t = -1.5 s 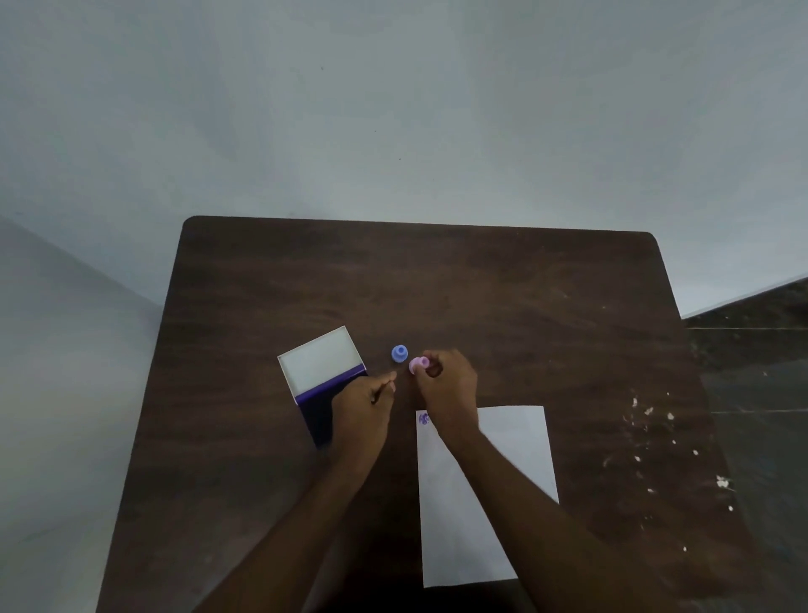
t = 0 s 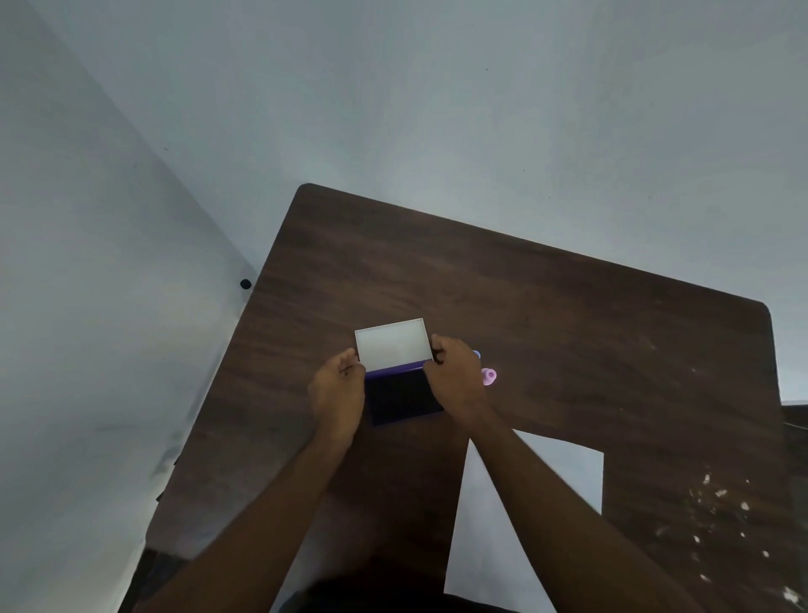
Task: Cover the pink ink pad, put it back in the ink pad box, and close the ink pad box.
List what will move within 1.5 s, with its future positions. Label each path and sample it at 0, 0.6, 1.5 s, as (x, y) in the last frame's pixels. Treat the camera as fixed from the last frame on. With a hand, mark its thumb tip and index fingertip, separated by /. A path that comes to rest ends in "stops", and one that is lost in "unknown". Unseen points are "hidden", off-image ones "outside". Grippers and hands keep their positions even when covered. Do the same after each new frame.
ink pad box with white lid: (398, 372) (397, 370) (404, 407)
left hand: (354, 363)/(349, 351) (354, 363)/(347, 346) (320, 386)/(346, 381)
right hand: (431, 359)/(429, 343) (424, 356)/(424, 339) (455, 387)/(442, 384)

